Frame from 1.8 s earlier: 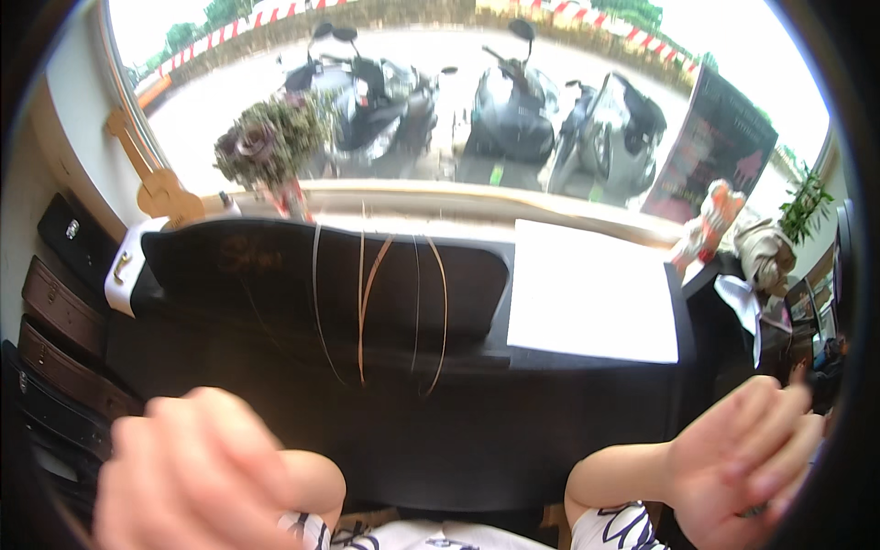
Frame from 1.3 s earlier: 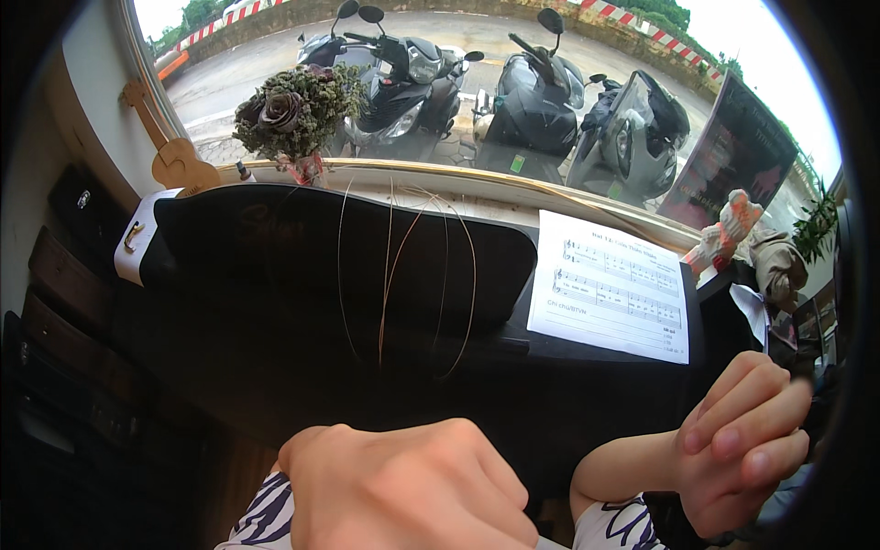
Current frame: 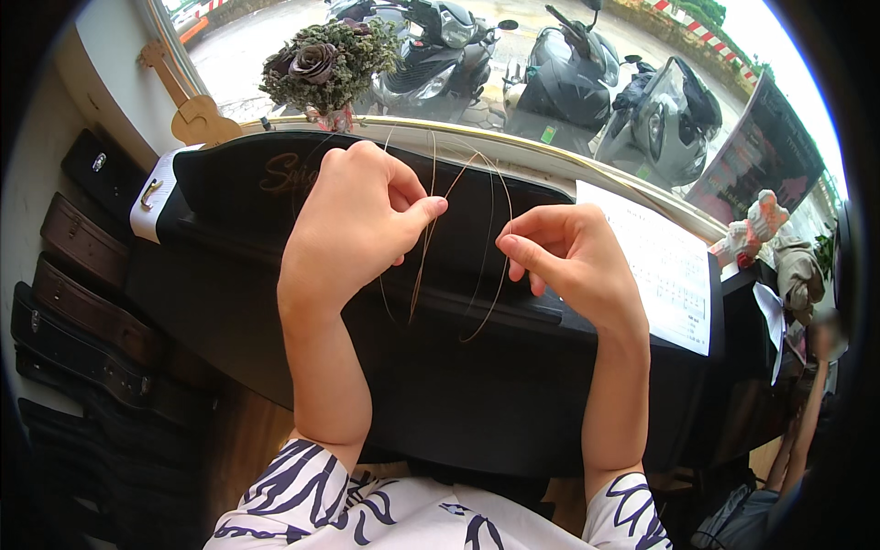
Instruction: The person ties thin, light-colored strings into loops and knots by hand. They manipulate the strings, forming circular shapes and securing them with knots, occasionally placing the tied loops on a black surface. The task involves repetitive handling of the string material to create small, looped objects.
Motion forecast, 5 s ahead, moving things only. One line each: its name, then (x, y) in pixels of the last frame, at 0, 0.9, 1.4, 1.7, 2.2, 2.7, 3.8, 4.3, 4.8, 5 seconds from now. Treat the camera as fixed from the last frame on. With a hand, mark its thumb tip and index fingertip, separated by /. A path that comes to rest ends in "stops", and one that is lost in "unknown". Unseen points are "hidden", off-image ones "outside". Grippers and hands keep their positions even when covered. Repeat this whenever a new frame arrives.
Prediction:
thick bronze guitar string: (432, 192) (426, 180) (427, 204) (433, 208) (468, 225) (483, 215) (564, 127) (648, 48) (692, 28) (701, 17)
bronze guitar string: (510, 234) (518, 229) (521, 239) (527, 236) (543, 250) stops
left hand: (440, 202)/(424, 209) (425, 195)/(410, 215) (424, 225)/(407, 255) (438, 224)/(418, 257) (482, 193)/(474, 209) (399, 286)/(402, 277) (396, 279)/(390, 267) (402, 281)/(394, 268) (408, 280)/(400, 258) (409, 282)/(401, 256)
right hand: (503, 243)/(504, 249) (515, 237)/(516, 251) (520, 235)/(520, 246) (527, 232)/(534, 246) (462, 287)/(465, 291) (482, 258)/(482, 283) (602, 201)/(571, 221) (739, 216)/(704, 192) (798, 248)/(785, 209) (800, 247)/(788, 215)

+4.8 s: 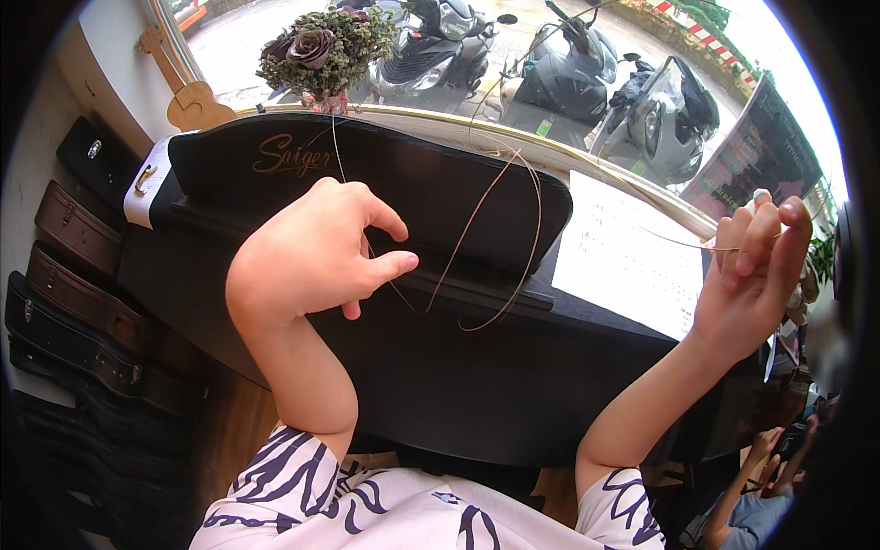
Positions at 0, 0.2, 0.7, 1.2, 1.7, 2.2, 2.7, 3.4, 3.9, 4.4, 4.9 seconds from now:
thick bronze guitar string: (687, 19) (697, 9) (647, 63) (670, 31) (668, 112) (664, 110) (663, 86) (661, 98) (567, 129) (536, 129) (539, 130)
left hand: (401, 260)/(393, 238) (401, 261)/(394, 237) (452, 129)/(456, 107) (431, 116)/(426, 117) (428, 118)/(426, 115) (429, 106)/(421, 119) (423, 96)/(420, 114) (413, 129)/(418, 117) (428, 105)/(443, 96) (414, 110)/(439, 102) (411, 105)/(429, 86)
right hand: (794, 236)/(780, 197) (796, 236)/(783, 202) (774, 249)/(745, 233) (820, 285)/(824, 296) (825, 301)/(829, 306) (824, 316)/(826, 319) (828, 311)/(830, 304) (824, 298)/(828, 280) (651, 194)/(633, 196) (566, 198)/(553, 200) (574, 201)/(558, 201)

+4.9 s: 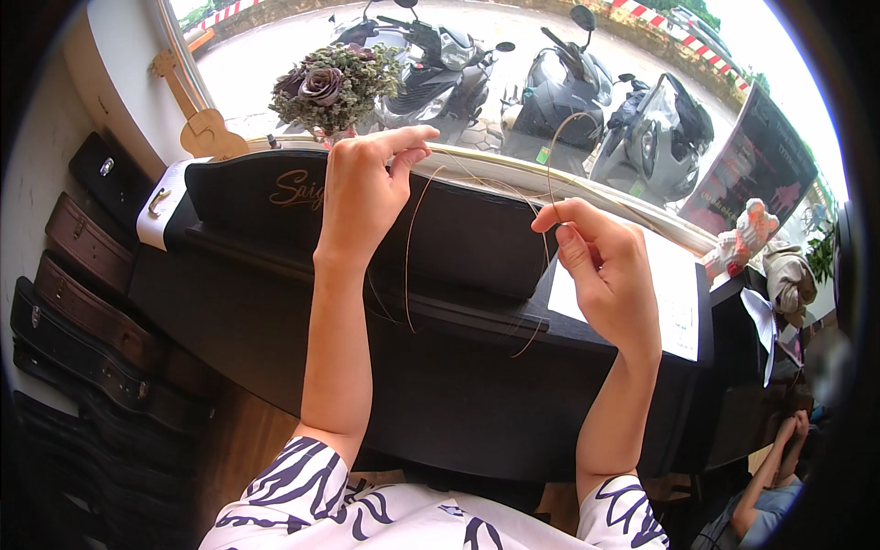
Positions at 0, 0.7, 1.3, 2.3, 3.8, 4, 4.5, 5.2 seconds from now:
thick bronze guitar string: (529, 168) (553, 173) (630, 338) (344, 523) (448, 526) (447, 520) (447, 470) (466, 488)
left hand: (416, 146)/(432, 128) (424, 130)/(435, 112) (578, 351)/(618, 353) (262, 467)/(268, 465) (424, 521)/(424, 530) (414, 509)/(415, 515) (361, 466)/(360, 463) (382, 479)/(383, 478)
right hand: (561, 231)/(547, 232) (657, 197)/(633, 195) (629, 251)/(620, 274) outside (479, 544)/outside (490, 533)/outside (534, 496)/(533, 526) (515, 505)/(506, 529)

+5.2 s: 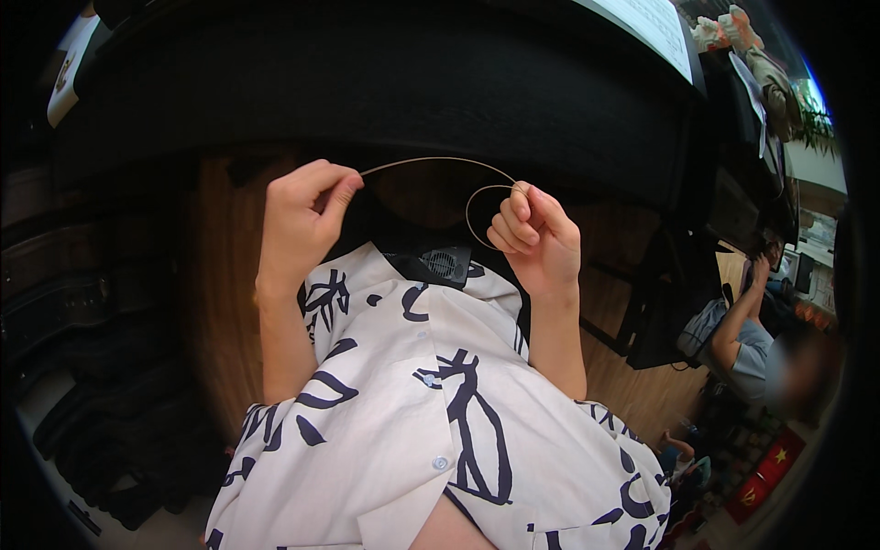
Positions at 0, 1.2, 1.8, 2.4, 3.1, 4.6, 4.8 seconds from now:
thick bronze guitar string: (467, 162) (467, 234) (474, 198) (531, 224) (475, 251) (507, 176) (513, 190)
left hand: (355, 178)/(357, 180) (458, 242)/(444, 252) (402, 168)/(395, 169) (454, 244)/(466, 236) (448, 275)/(441, 268) (406, 183)/(415, 148) (422, 213)/(441, 183)
right hand: (534, 186)/(531, 221) (471, 229)/(492, 268) (532, 244)/(529, 277) (508, 238)/(489, 249) (485, 280)/(495, 303) (551, 209)/(538, 252) (518, 228)/(491, 248)

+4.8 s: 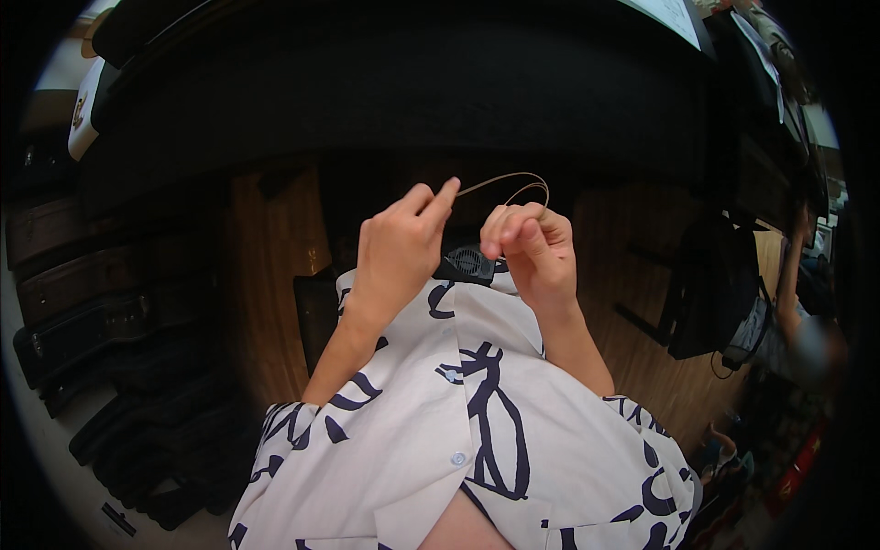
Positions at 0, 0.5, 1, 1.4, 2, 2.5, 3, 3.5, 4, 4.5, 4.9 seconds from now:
thick bronze guitar string: (525, 183) (534, 209) (498, 211) (481, 234) (506, 248) (497, 239) (480, 232) (490, 242) (483, 241) (493, 231) (500, 247)
left hand: (440, 213)/(456, 182) (465, 264)/(480, 256) (462, 248)/(471, 244) (470, 250)/(468, 239) (484, 248)/(494, 237) (473, 241)/(479, 226) (454, 224)/(458, 218) (467, 240)/(469, 231) (484, 246)/(481, 222) (475, 236)/(472, 234) (468, 234)/(471, 234)
right hand: (531, 220)/(506, 243) (481, 224)/(483, 230) (469, 241)/(475, 254) (468, 267)/(480, 279) (506, 249)/(517, 274) (506, 234)/(514, 265) (491, 226)/(503, 256) (510, 224)/(519, 267) (490, 236)/(499, 259) (503, 228)/(518, 255) (534, 211)/(549, 257)

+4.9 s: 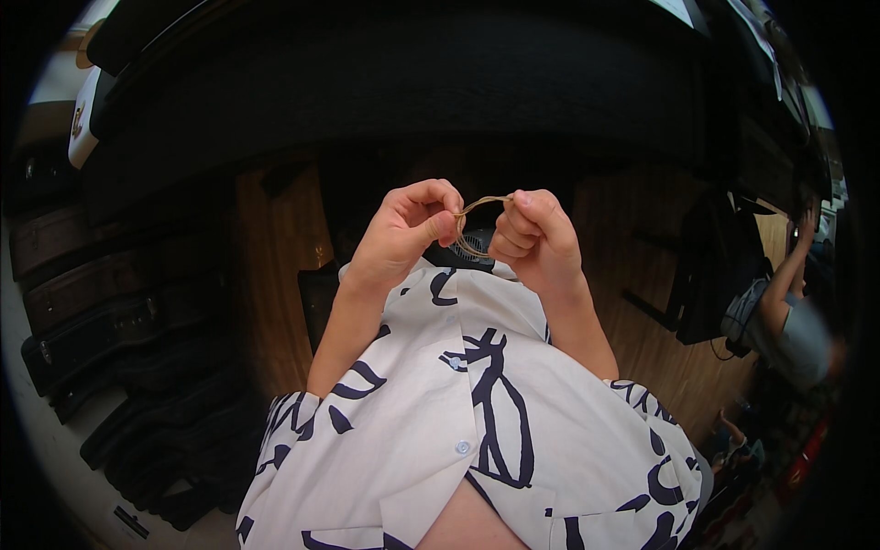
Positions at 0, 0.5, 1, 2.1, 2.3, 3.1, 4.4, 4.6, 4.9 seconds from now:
thick bronze guitar string: (485, 224) (495, 209) (473, 213) outside stops
bronze guitar string: hidden hidden hidden outside outside outside (460, 19) (452, 17) (423, 22)
left hand: (457, 215)/(461, 216) (464, 209)/(467, 203) (443, 206)/(449, 205) (366, 132)/(372, 123) (353, 37)/(352, 31) outside/(344, 7) outside outside outside
right hand: (523, 189)/(542, 237) (527, 180)/(529, 224) (503, 204)/(494, 202) outside outside outside (485, 238)/(512, 247) (469, 261)/(488, 270) (460, 267)/(470, 269)

